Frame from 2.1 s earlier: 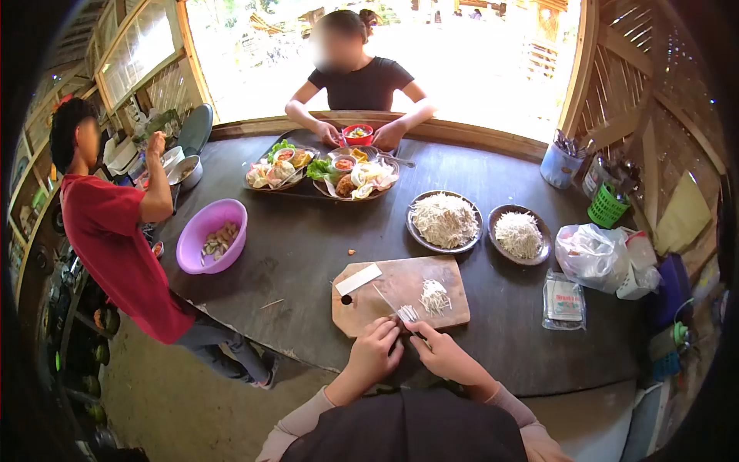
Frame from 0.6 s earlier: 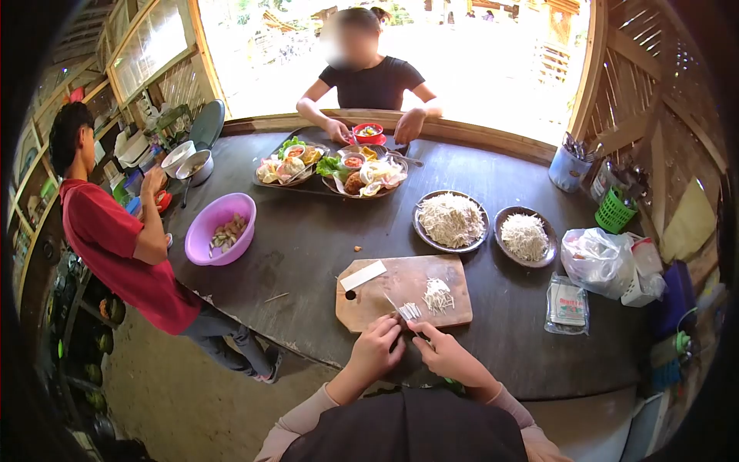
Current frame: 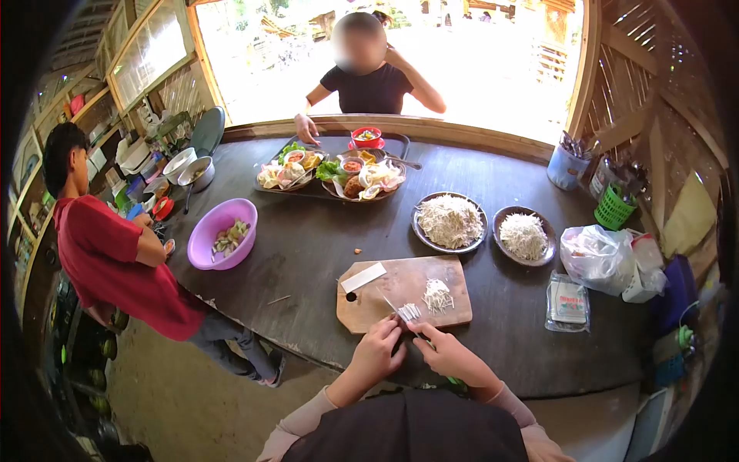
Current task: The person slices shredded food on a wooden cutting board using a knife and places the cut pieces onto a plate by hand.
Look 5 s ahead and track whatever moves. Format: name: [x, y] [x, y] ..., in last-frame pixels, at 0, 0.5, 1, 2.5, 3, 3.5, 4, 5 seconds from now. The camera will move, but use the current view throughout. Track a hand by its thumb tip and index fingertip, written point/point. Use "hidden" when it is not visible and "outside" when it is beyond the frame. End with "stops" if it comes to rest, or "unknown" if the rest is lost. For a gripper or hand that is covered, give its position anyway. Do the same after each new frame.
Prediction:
left hand: [404, 344]/[400, 325] [405, 346]/[401, 324] [405, 347]/[402, 324] [404, 346]/[400, 326] [403, 345]/[400, 326] [402, 347]/[400, 327] [402, 346]/[399, 327] [395, 329]/[396, 316]

